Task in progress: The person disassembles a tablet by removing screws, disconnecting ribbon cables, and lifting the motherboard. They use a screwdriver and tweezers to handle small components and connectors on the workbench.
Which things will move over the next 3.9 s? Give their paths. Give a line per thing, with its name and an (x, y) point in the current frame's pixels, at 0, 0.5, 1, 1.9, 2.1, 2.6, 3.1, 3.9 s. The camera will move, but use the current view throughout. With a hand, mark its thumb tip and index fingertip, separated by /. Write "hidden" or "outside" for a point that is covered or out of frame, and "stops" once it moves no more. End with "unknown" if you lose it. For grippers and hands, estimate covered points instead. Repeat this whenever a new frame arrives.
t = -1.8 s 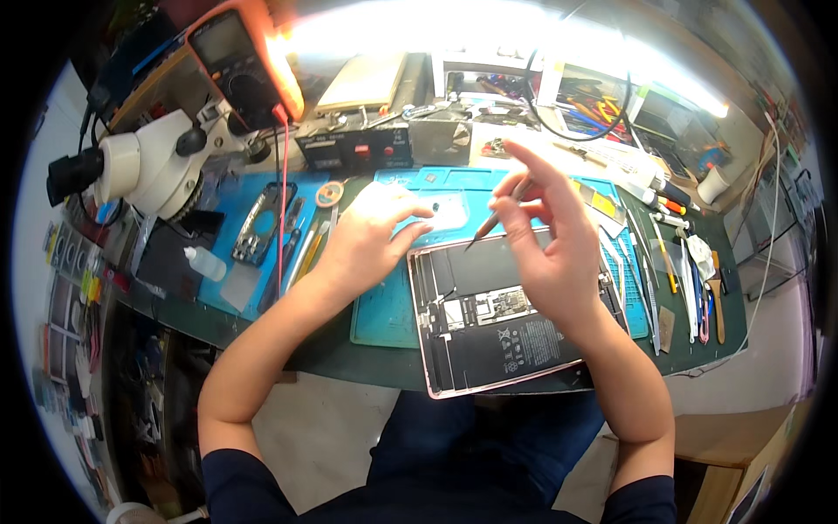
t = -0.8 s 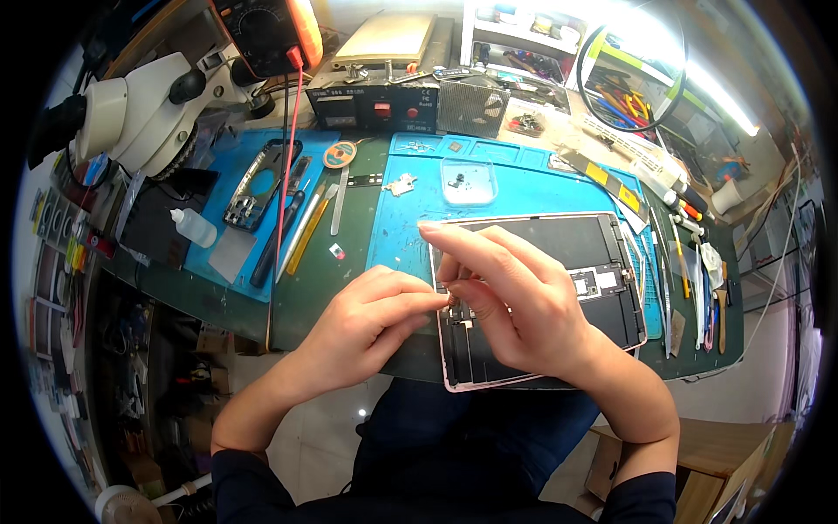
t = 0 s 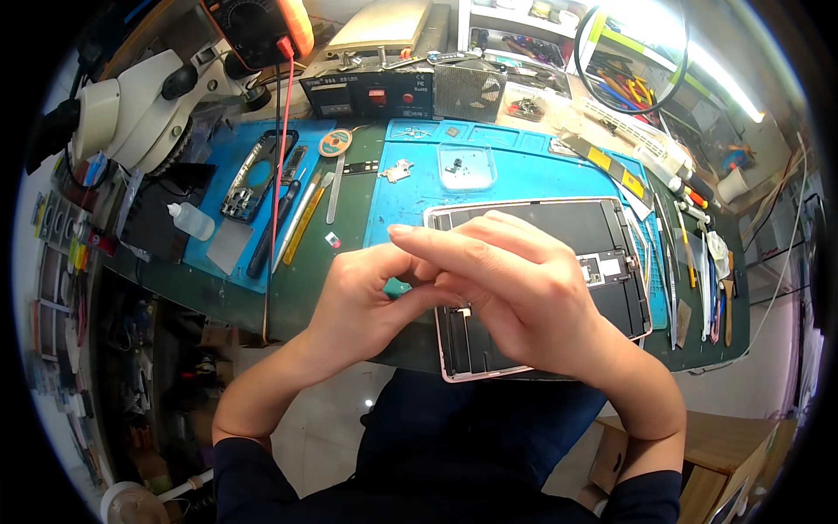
precision screwdriver: (444, 262) (442, 259) (454, 262) (568, 165) (554, 174) (444, 257) (432, 255) hidden
left hand: (443, 297)/(445, 272) (436, 288)/(436, 222) (447, 297)/(452, 222) (475, 150)/(480, 140) (460, 152)/(464, 141) (417, 290)/(430, 276) (420, 289)/(433, 273) (432, 275)/(433, 210)
right hand: (435, 286)/(393, 233) (454, 269)/(409, 206) (450, 270)/(400, 196) (569, 155)/(586, 95) (548, 169)/(557, 103) (451, 258)/(421, 188) (445, 265)/(408, 211) (428, 280)/(392, 236)

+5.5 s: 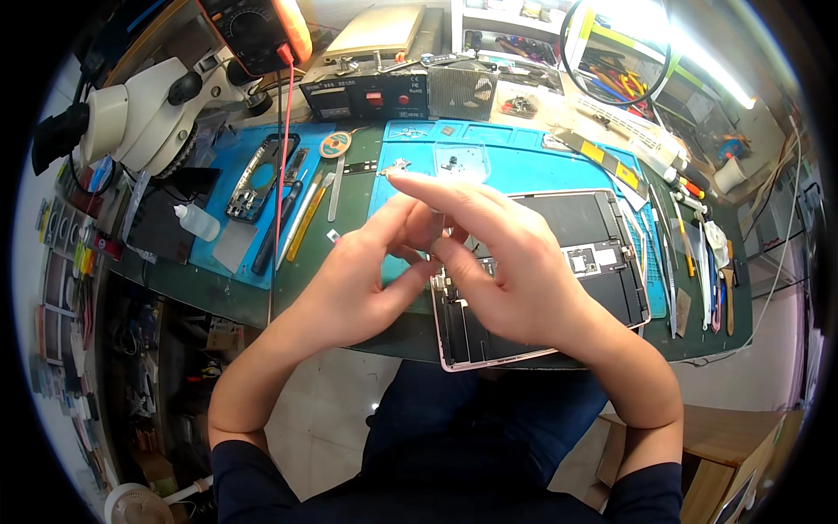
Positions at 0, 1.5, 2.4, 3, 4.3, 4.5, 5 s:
precision screwdriver: (437, 229) (454, 247) hidden hidden (441, 246) (509, 190) (566, 149)
left hand: (445, 271)/(437, 204) (455, 175)/(456, 166) (424, 289)/(428, 267) (444, 289)/(434, 252) (439, 295)/(435, 266) (425, 240)/(426, 231) (462, 160)/(467, 152)
right hand: (430, 252)/(393, 183) (457, 245)/(427, 177) (434, 271)/(389, 231) (429, 271)/(377, 227) (450, 248)/(410, 179) (507, 187)/(510, 99) (566, 134)/(583, 73)

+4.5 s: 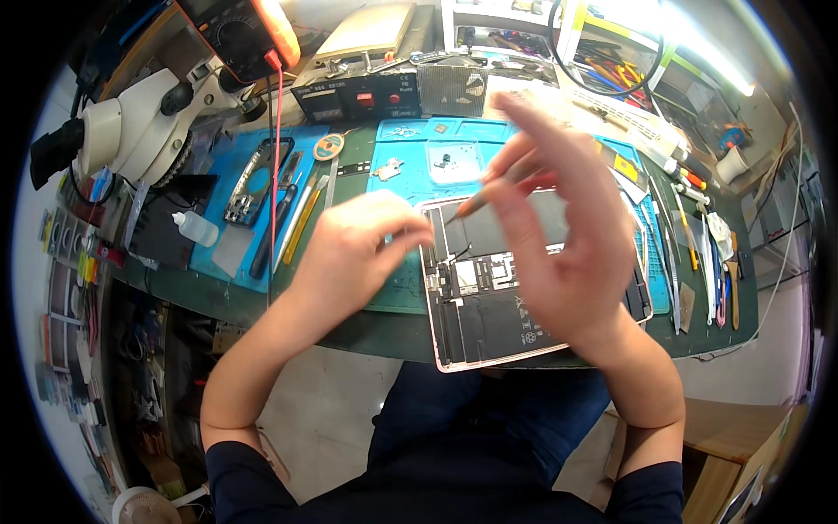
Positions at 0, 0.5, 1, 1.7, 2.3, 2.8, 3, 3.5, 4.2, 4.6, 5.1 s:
precision screwdriver: (495, 187) (561, 142) (685, 245) (685, 255) (685, 264) stops
metal tweezers: (673, 278) (673, 278) (673, 278) (670, 269) (632, 295) (517, 333) (516, 329) (498, 340) (504, 337) (516, 338) (521, 324)
left hand: (420, 239)/(421, 230) (457, 157)/(462, 148) (383, 270)/(394, 253) (395, 283)/(404, 258) (406, 294)/(415, 271) (414, 307)/(431, 281) (413, 304)/(430, 264) (403, 309)/(435, 259) (408, 303)/(431, 255) (412, 309)/(434, 275) (423, 327)/(434, 301)
right hand: (496, 183)/(492, 91) (558, 127)/(572, 61) (680, 250)/(685, 223) (668, 242)/(676, 232) (619, 285)/(615, 267) (520, 326)/(488, 294) (489, 357)/(474, 312) (475, 337)/(463, 310) (480, 331)/(472, 303) (488, 341)/(481, 309) (486, 331)/(482, 310)

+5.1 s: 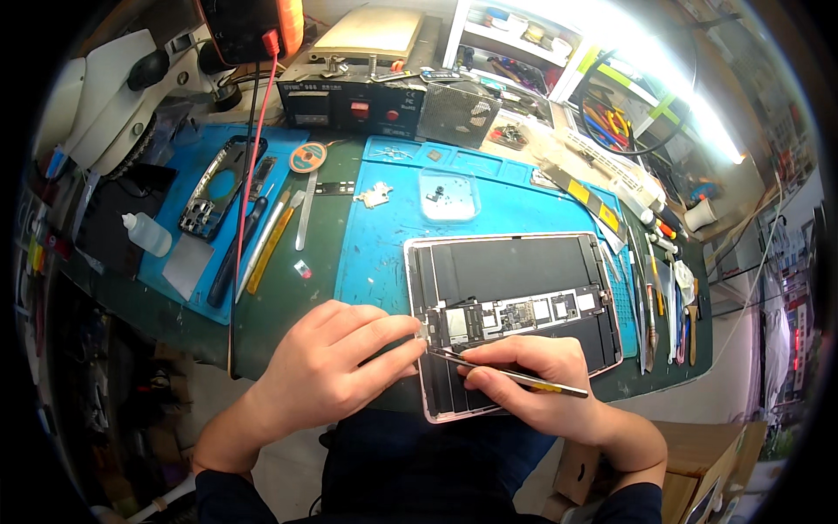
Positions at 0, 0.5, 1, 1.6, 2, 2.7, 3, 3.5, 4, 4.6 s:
metal tweezers: (511, 375) (511, 376) (511, 377) (513, 378) (514, 376) (509, 381) (509, 380) (508, 382) (507, 385) (500, 393)

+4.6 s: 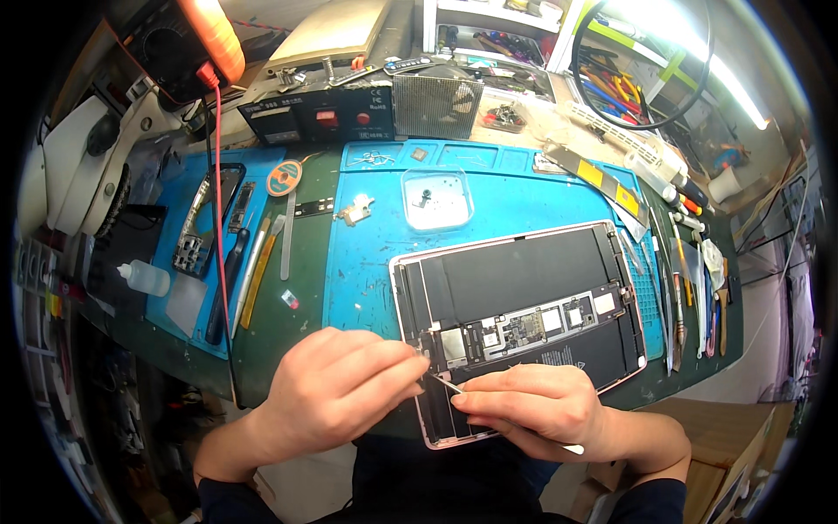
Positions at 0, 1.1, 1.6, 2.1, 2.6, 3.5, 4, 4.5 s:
metal tweezers: (505, 414) (502, 419) (504, 417) (509, 417) (512, 414) (514, 407) (531, 386) (492, 397)
left hand: (401, 382)/(419, 359) (420, 371)/(435, 345) (423, 372)/(432, 343) (417, 369)/(433, 348) (412, 377)/(446, 357) (408, 379)/(439, 353) (404, 381)/(427, 356) (398, 364)/(411, 343)
right hand: (473, 421)/(461, 401) (467, 421)/(458, 401) (471, 422)/(460, 405) (472, 419)/(464, 405) (474, 418)/(466, 404) (473, 414)/(469, 396) (483, 392)/(482, 366) (468, 383)/(460, 365)

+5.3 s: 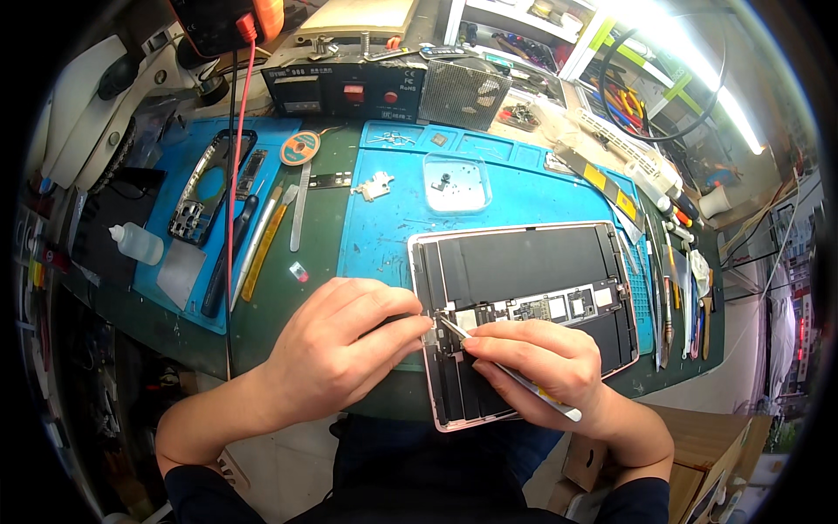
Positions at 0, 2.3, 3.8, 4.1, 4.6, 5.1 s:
metal tweezers: (509, 369) (514, 364) (515, 360) (514, 359) (519, 346) (519, 346)
right hand: (482, 364)/(472, 343) (485, 361)/(473, 339) (482, 358)/(470, 335) (478, 361)/(469, 335) (481, 349)/(473, 324) (479, 350)/(471, 325)

